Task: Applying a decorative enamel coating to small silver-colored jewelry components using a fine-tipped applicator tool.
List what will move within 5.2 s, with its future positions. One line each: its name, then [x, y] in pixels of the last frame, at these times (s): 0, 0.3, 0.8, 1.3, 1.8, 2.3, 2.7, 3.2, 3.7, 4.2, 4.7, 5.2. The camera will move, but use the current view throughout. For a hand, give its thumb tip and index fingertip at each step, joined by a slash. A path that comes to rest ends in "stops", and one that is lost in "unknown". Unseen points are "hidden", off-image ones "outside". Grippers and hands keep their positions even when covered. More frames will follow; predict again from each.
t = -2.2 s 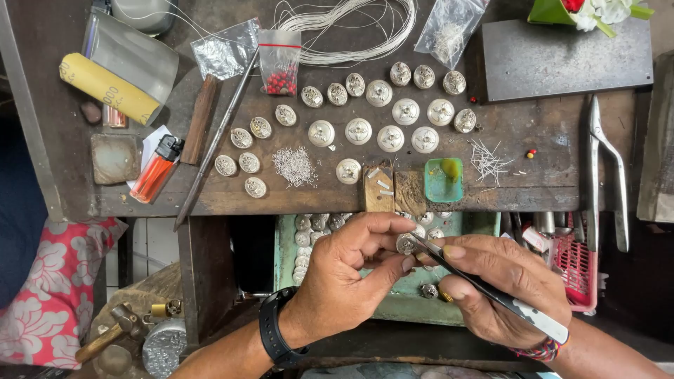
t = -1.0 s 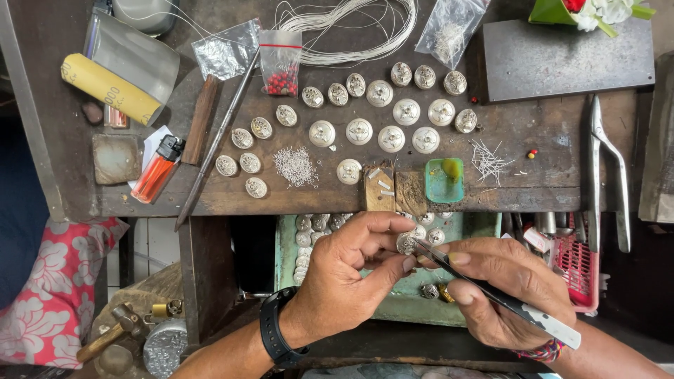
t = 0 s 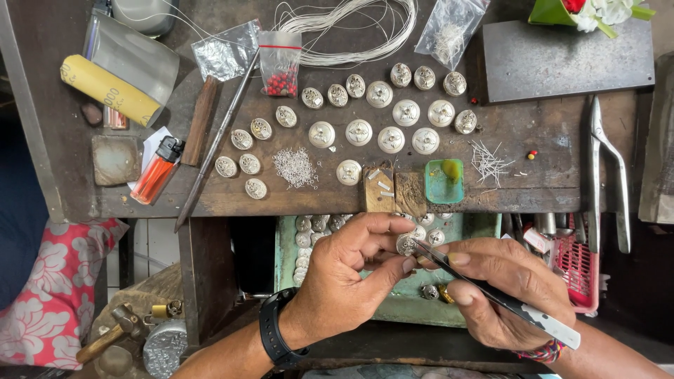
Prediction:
metal tweezers: [497, 294] [497, 294] [551, 279] [509, 285] [497, 292] [497, 291] [497, 292] [568, 290] [532, 290] [526, 284] [516, 312] [480, 327]
ornate oval silver bead: [406, 244] [407, 244] [406, 242] [405, 243] [406, 243] [406, 243] [405, 243] [386, 241] [337, 193] [333, 190] [374, 230] [399, 251]
left hand: [414, 265]/[411, 227] [413, 264]/[411, 226] [414, 263]/[408, 226] [412, 264]/[409, 226] [413, 262]/[409, 225] [413, 261]/[410, 225] [413, 262]/[410, 226] [392, 259]/[386, 223] [348, 211]/[339, 176] [343, 208]/[334, 173] [385, 248]/[378, 216] [407, 269]/[395, 236]
right hand: [462, 288]/[462, 263] [460, 287]/[463, 263] [522, 256]/[509, 239] [471, 280]/[481, 260] [453, 280]/[464, 259] [454, 280]/[462, 258] [454, 280]/[462, 258] [526, 266]/[534, 246] [505, 273]/[512, 256] [499, 272]/[507, 254] [487, 295]/[486, 268] [440, 320]/[448, 285]

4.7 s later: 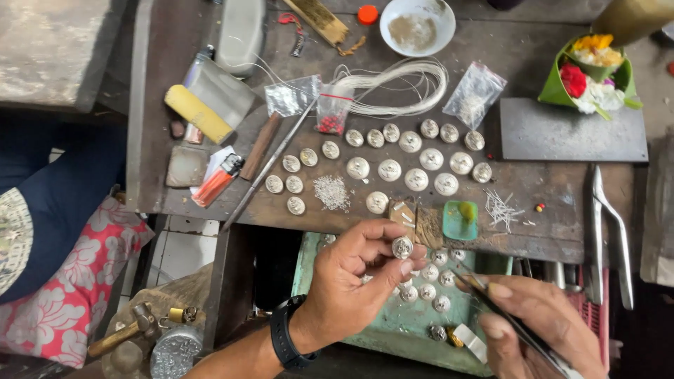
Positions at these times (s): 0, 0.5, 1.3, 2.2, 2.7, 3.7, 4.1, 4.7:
metal tweezers: [521, 330] [489, 341] [485, 337] [485, 337] [487, 337] hidden hidden hidden
ornate oval silver bead: [402, 247] [421, 270] [422, 270] [423, 271] [423, 270] [356, 197] [330, 180] [337, 187]
left hand: [410, 264]/[406, 236] [426, 287]/[419, 256] [424, 285]/[421, 256] [425, 285]/[422, 256] [426, 285]/[422, 256] [366, 214]/[357, 183] [339, 197]/[330, 167] [347, 203]/[338, 173]
right hand: [496, 313]/[497, 289] [454, 334]/[463, 302] [447, 329]/[459, 298] [448, 329]/[461, 298] [450, 333]/[463, 300] [486, 336]/[486, 295] unknown

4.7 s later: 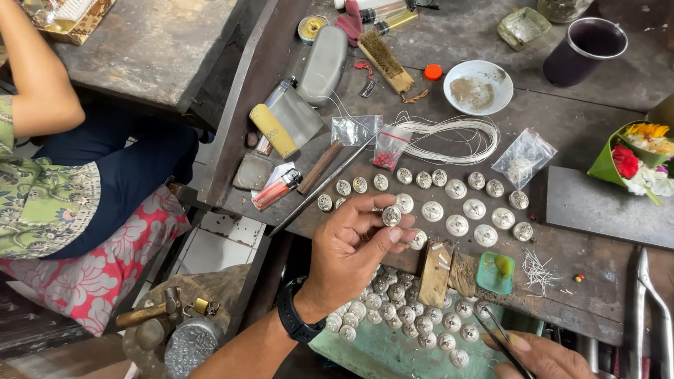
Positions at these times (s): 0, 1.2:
ornate oval silver bead: [392, 216] [445, 281]
left hand: [399, 232]/[394, 204] [436, 301]/[450, 267]
right hand: [509, 374]/[514, 337] [447, 296]/[475, 312]

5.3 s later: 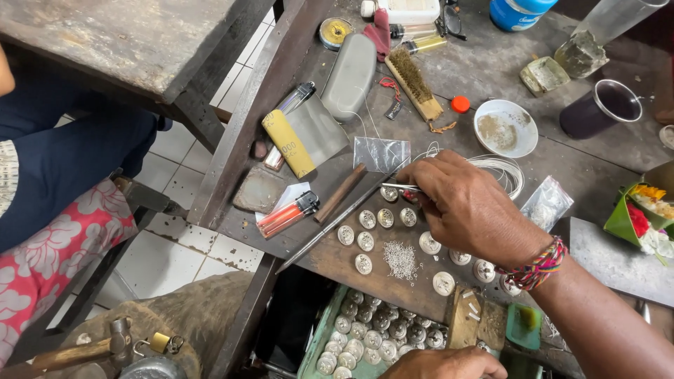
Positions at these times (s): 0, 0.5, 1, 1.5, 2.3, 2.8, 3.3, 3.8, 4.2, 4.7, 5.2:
metal tweezers: [402, 187] [422, 164] [608, 180] outside outside outside hidden hidden hidden outside outside
ornate oval silver bead: [482, 347] [481, 347] hidden hidden hidden hidden hidden hidden hidden hidden outside
small zip bag of red beads: [412, 194] [425, 175] [430, 168] stops
left hand: outside/[502, 375] outside/[504, 371] outside/[510, 378] outside outside outside outside outside outside outside outside
right hand: [431, 203]/[406, 184] [441, 181]/[443, 181] [544, 195]/[604, 216] outside outside outside [524, 363]/[519, 342] [522, 355]/[513, 332] [527, 359]/[511, 334] outside outside

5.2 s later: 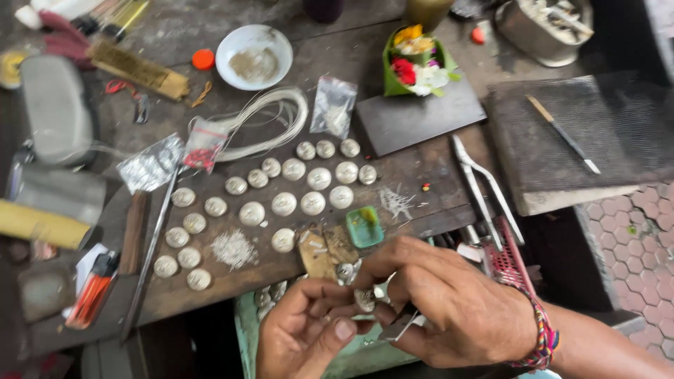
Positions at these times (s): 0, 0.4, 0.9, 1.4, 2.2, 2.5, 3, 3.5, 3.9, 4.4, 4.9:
metal tweezers: [400, 325] [403, 324] [400, 317] [405, 309] [402, 306] [403, 304] [401, 309] stops
ornate oval silver bead: [365, 299] [342, 306] [344, 301] [345, 299] [341, 298] stops
left hand: [350, 322]/[348, 295] [332, 313]/[339, 292] [334, 309]/[338, 290] [335, 306]/[339, 289] [331, 305]/[336, 293] [333, 308]/[338, 293] [334, 310]/[339, 283] [336, 310]/[337, 289] [338, 312]/[335, 290] [338, 312]/[332, 283] [335, 312]/[330, 291]
right hand: [380, 320]/[401, 311] [347, 317]/[380, 317] [351, 311]/[384, 310] [352, 302]/[387, 304] [347, 310]/[384, 303] [347, 309]/[384, 305] [345, 310]/[382, 309] [349, 311]/[388, 307] [350, 311]/[387, 310] [344, 310]/[384, 312] [344, 308]/[385, 310]

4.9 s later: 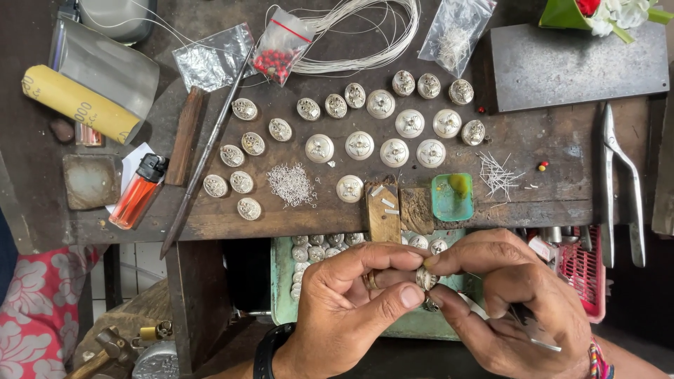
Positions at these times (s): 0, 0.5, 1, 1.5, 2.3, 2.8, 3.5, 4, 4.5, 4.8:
metal tweezers: [532, 328] [533, 330] [532, 337] [530, 349] [531, 344] [531, 334] [543, 305] [539, 293] [530, 310] [523, 313]
left hand: [418, 294]/[414, 266] [417, 297]/[412, 270] [421, 297]/[414, 273] [418, 297]/[419, 277] [417, 292]/[414, 273] [416, 288]/[416, 268] [419, 289]/[417, 267] [418, 285]/[415, 267] [416, 283]/[419, 260] [410, 278]/[421, 251]
right hand: [437, 295]/[503, 320] [439, 297]/[497, 315] [438, 301]/[502, 324] [442, 302]/[497, 317] [438, 300]/[500, 318] [436, 296]/[497, 318] [443, 296]/[502, 306] [439, 294]/[501, 299] [435, 294]/[503, 304] [430, 296]/[499, 305]

